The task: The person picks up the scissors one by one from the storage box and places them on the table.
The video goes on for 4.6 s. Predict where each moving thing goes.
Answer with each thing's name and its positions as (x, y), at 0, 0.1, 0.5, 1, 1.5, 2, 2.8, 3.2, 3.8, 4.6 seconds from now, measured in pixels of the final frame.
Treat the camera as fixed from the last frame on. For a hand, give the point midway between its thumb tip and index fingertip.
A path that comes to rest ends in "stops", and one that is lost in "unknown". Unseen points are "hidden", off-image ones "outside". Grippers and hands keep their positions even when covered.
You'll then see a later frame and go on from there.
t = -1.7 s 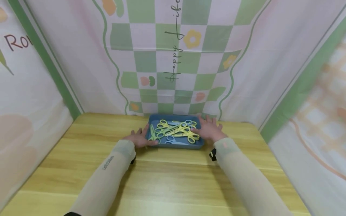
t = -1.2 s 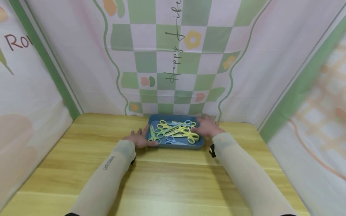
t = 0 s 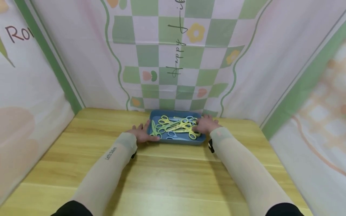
right hand: (201, 126) (200, 126) (199, 128) (200, 127) (192, 124) (193, 125) (193, 126) (194, 126) (193, 126) (196, 122)

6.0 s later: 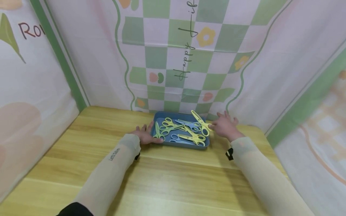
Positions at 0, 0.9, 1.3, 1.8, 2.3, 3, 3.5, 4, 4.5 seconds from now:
yellow craft scissors: (202, 124) (216, 127) (219, 133) (227, 145) (233, 152) (237, 159) stops
right hand: (216, 126) (229, 133) (231, 139) (241, 151) (249, 159) (254, 164) stops

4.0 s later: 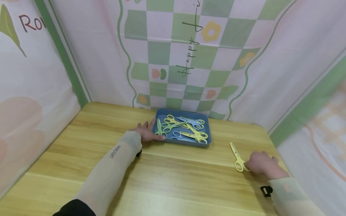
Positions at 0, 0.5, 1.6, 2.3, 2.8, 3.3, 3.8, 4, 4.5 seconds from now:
right hand: (257, 165) (257, 165) (257, 165) (258, 160) (250, 141) (236, 129) (223, 124) (218, 124) (209, 128)

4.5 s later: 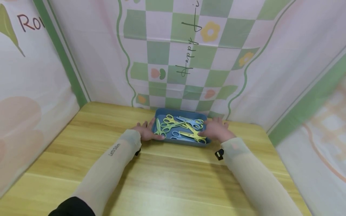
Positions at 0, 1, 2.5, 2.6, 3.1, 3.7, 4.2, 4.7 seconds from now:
yellow craft scissors: (195, 136) (194, 136) (194, 136) (194, 136) (195, 133) (198, 128) (209, 127) (218, 132)
right hand: (208, 127) (208, 138) (211, 134) (211, 134) (211, 134) (214, 132) (223, 131) (233, 135)

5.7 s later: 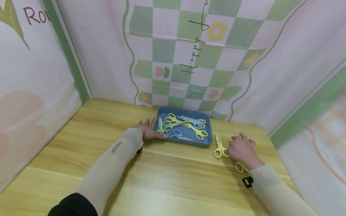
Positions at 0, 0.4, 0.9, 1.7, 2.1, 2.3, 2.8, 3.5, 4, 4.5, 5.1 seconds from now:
yellow craft scissors: (220, 147) (221, 152) (220, 153) (221, 154) (222, 157) (224, 156) stops

